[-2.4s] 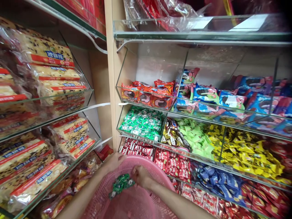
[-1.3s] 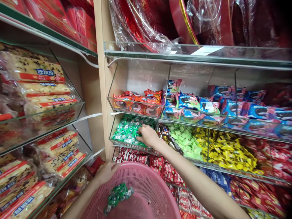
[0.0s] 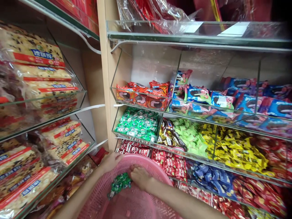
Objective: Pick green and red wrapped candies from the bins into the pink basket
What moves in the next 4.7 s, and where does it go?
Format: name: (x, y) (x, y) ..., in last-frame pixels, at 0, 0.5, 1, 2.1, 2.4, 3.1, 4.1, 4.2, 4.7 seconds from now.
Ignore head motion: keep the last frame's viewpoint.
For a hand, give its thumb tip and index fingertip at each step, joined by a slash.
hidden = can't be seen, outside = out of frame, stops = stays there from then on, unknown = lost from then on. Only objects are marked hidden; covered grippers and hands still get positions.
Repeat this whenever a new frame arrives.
pink plastic basket: (129, 192) (129, 191) (124, 202) (126, 199) (126, 197) (114, 209) (118, 204) (119, 203) (120, 201)
green wrapped candy: hidden hidden hidden hidden (142, 122) (117, 173) hidden hidden hidden
left hand: (124, 154)/(121, 161) (121, 155)/(119, 161) (122, 158)/(118, 165) (120, 155)/(117, 163) (120, 154)/(115, 162) (116, 157)/(115, 162) (115, 157)/(112, 164) (114, 157)/(112, 162) (112, 152)/(107, 151)
right hand: (131, 181)/(131, 177) (137, 127)/(136, 128) (141, 125)/(140, 124) (139, 122)/(142, 120) (138, 124)/(140, 122) (117, 176)/(116, 172) (125, 182)/(125, 179) (125, 181)/(125, 179) (122, 176)/(124, 175)

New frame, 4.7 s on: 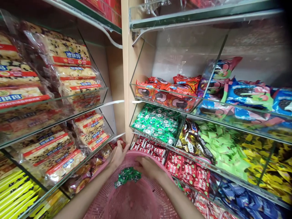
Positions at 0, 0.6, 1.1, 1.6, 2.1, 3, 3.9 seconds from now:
pink plastic basket: (132, 190) (137, 184) (136, 186) (137, 189) (136, 184) (137, 178) (137, 181)
right hand: (136, 169)/(138, 169) (145, 147)/(142, 144) (153, 123)/(151, 122) (155, 123)/(154, 121) (139, 162)/(137, 161) (158, 126)/(153, 125) (155, 128)/(153, 127)

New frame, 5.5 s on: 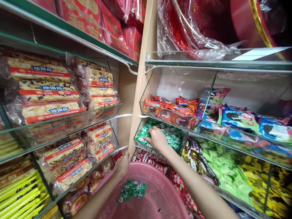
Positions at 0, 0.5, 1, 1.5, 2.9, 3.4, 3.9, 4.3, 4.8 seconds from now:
pink plastic basket: (139, 195) (136, 199) (137, 197) (138, 195) (137, 206) (139, 200) (138, 190) (138, 192) (140, 206)
green wrapped candy: (148, 135) (140, 144) (133, 180) hidden hidden hidden hidden hidden hidden
green wrapped candy: hidden hidden hidden hidden hidden hidden hidden (148, 137) (142, 146)
right hand: (146, 136)/(149, 134) (140, 149)/(140, 146) (135, 183)/(135, 179) (139, 144)/(140, 142) (130, 193)/(129, 191) (127, 190)/(126, 188) (140, 153)/(138, 152) (148, 141)/(148, 137) (141, 149)/(142, 148)

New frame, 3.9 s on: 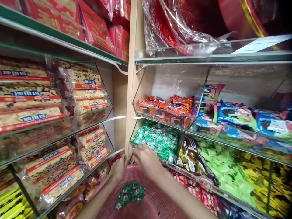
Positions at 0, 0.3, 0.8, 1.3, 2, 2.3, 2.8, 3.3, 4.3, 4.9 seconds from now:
pink plastic basket: (136, 196) (137, 199) (138, 213) (137, 218) (137, 205) (138, 205) (139, 210) outside (139, 216) (139, 217)
green wrapped candy: hidden (144, 140) (137, 150) (128, 190) hidden hidden hidden hidden hidden hidden
right hand: (135, 157)/(134, 156) (145, 143)/(144, 139) (136, 153)/(137, 152) (132, 195)/(132, 195) (136, 162)/(137, 160) (160, 147)/(160, 146) (157, 146)/(160, 148) (137, 170)/(137, 174) (135, 170)/(137, 169) (165, 140)/(164, 138)

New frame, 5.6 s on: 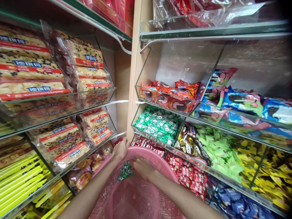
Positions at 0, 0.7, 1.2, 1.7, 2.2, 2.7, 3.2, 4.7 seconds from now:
pink plastic basket: (136, 187) (134, 183) (136, 179) (136, 185) (135, 184) (136, 181) stops
right hand: (133, 168)/(132, 166) (133, 167)/(130, 166) (167, 126)/(166, 127) (152, 135)/(152, 135) (138, 160)/(135, 161) (143, 147)/(140, 146) (162, 128)/(161, 129) (160, 132)/(160, 134)

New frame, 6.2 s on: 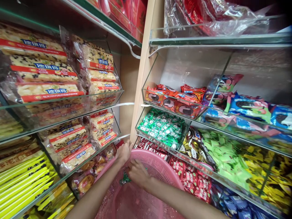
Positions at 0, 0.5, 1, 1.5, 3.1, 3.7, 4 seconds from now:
pink plastic basket: (138, 189) (140, 182) (140, 184) (140, 191) (139, 189) stops
green wrapped candy: hidden hidden (151, 130) (150, 132) (136, 171) hidden hidden
right hand: (128, 173)/(129, 173) (129, 176)/(130, 175) (151, 131)/(154, 133) (148, 133)/(148, 133) (142, 175)/(138, 172) (158, 130)/(158, 130) (158, 132)/(158, 133)

